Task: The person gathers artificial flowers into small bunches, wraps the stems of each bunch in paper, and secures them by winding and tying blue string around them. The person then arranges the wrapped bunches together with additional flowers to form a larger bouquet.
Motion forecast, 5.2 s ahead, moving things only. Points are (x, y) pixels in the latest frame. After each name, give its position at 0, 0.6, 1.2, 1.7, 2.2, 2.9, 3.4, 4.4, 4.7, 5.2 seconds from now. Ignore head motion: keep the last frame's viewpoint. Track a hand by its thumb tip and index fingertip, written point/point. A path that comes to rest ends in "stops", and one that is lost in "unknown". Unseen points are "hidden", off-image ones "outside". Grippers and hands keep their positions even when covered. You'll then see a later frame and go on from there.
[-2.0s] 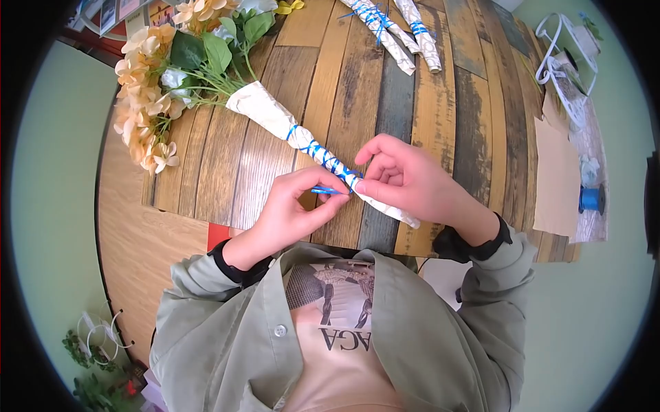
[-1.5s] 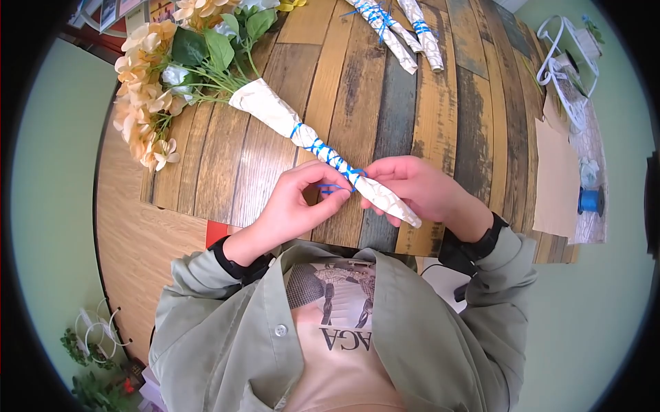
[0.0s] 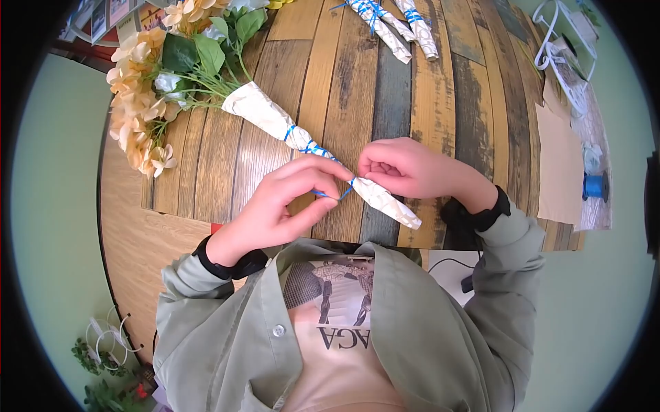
peach and pale blue bouquet wrapped in paper: (237, 99) (241, 96) (249, 93) (252, 93) (251, 91) (253, 87) (245, 93) (230, 92) stops
blue string: (350, 183) (345, 169) (358, 157) (362, 152) (363, 157) (363, 148) (356, 172) (342, 169) (342, 162) (344, 163)
left hand: (335, 201)/(333, 197) (341, 182)/(339, 177) (358, 161)/(355, 157) (350, 165)/(348, 153) (358, 157)/(356, 149) (360, 155)/(356, 150) (348, 175)/(349, 164) (318, 190)/(326, 182) (327, 174)/(323, 170) (330, 178)/(334, 172)
right hand: (373, 179)/(373, 178) (370, 167)/(379, 164) (370, 156)/(376, 156) (389, 145)/(387, 139) (373, 164)/(377, 160) (385, 166)/(389, 162) (363, 181)/(360, 172) (361, 170)/(357, 159) (387, 132)/(385, 117) (359, 155)/(365, 150)

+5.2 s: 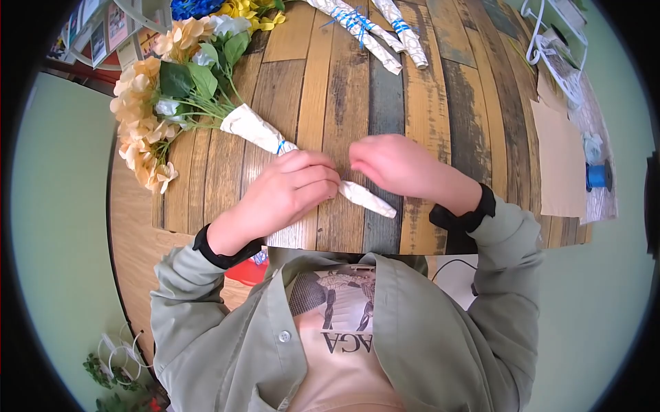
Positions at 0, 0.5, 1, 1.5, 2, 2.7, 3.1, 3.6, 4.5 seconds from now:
left hand: (329, 193)/(332, 187) (334, 186)/(334, 179) (338, 182)/(336, 173) (334, 184)/(332, 175) (331, 182)/(328, 174) (327, 177)/(326, 167) (327, 177)/(326, 166) (321, 190)/(320, 178) (326, 187)/(325, 180)
right hand: (356, 169)/(361, 164) (360, 168)/(365, 162) (352, 179)/(356, 181) (348, 177)/(346, 168) (345, 183)/(350, 175) (351, 186)/(351, 181) (351, 189)/(348, 184) (342, 186)/(345, 183) (344, 187)/(349, 182)

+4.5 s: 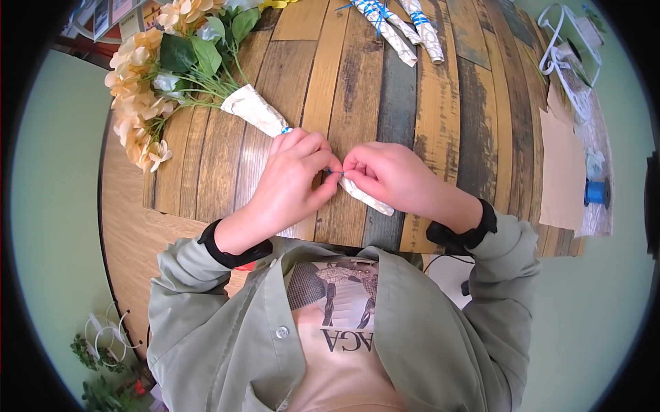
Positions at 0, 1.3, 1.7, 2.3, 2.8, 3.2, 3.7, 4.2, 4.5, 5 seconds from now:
left hand: (330, 176)/(331, 169) (328, 195)/(334, 183) (330, 190)/(328, 184) (329, 191)/(327, 182) (330, 185)/(329, 176) (329, 180)/(328, 170) (327, 174)/(327, 166) (328, 196)/(323, 188) (329, 192)/(325, 184) (323, 193)/(319, 181)
right hand: (351, 177)/(356, 173) (347, 183)/(350, 185) (350, 183)/(351, 183) (349, 182)/(351, 183) (349, 187)/(353, 183) (349, 186)/(355, 180) (351, 190)/(350, 184) (343, 185)/(342, 183) stops

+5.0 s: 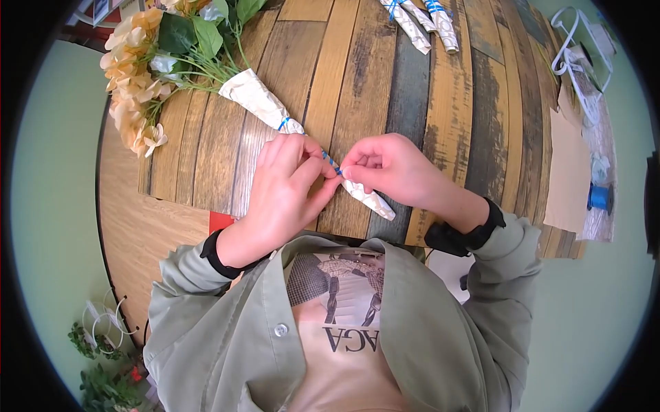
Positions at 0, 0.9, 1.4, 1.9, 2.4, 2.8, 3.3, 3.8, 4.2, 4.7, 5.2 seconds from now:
peach and pale blue bouquet wrapped in paper: (237, 84) (238, 85) (239, 85) (238, 85) (239, 85) (238, 85) (239, 86) (239, 85) (234, 85) (222, 90) (230, 86)
left hand: (329, 181)/(325, 169) (329, 176)/(329, 167) (328, 187)/(327, 181) (324, 186)/(323, 177) (338, 182)/(334, 173) (338, 182)/(335, 174) (333, 188)/(325, 178) (327, 186)/(324, 181) (294, 183)/(289, 166) (323, 180)/(328, 165) (332, 166)/(339, 157)
right hand: (348, 173)/(348, 175) (350, 175)/(349, 175) (355, 181)/(356, 177) (363, 177)/(367, 173) (355, 175)/(360, 169) (355, 170)/(360, 165) (357, 177)/(364, 173) (360, 181)/(368, 175) (378, 170)/(385, 164) (352, 178)/(352, 168) (351, 173)/(359, 163)

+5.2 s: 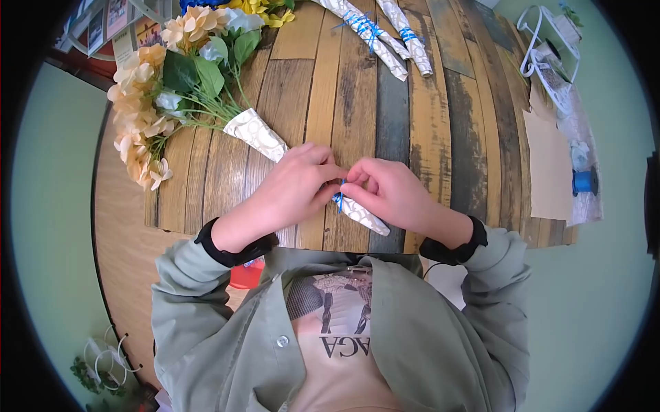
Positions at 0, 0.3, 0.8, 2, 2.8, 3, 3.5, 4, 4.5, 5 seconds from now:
peach and pale blue bouquet wrapped in paper: (240, 123) (242, 121) (244, 120) (250, 118) (222, 99) (198, 74) outside (545, 91) (515, 47) outside
blue string: (339, 197) (340, 197) (341, 199) (344, 196) (331, 131) (296, 86) hidden hidden hidden (486, 59)
left hand: (333, 189)/(338, 180) (333, 192)/(332, 185) (332, 201)/(330, 191) (331, 211)/(334, 200) (244, 218)/(237, 217) (251, 214)/(244, 213) (249, 208)/(243, 206) (257, 212)/(246, 204) (258, 210)/(247, 203) unknown
right hand: (350, 193)/(356, 184) (350, 194)/(358, 189) (354, 193)/(360, 190) (356, 190)/(362, 185) (337, 148)/(349, 138) (293, 101)/(318, 98) (443, 30)/(448, 34) (521, 69)/(519, 75) (510, 98)/(507, 109) (465, 53)/(474, 74)

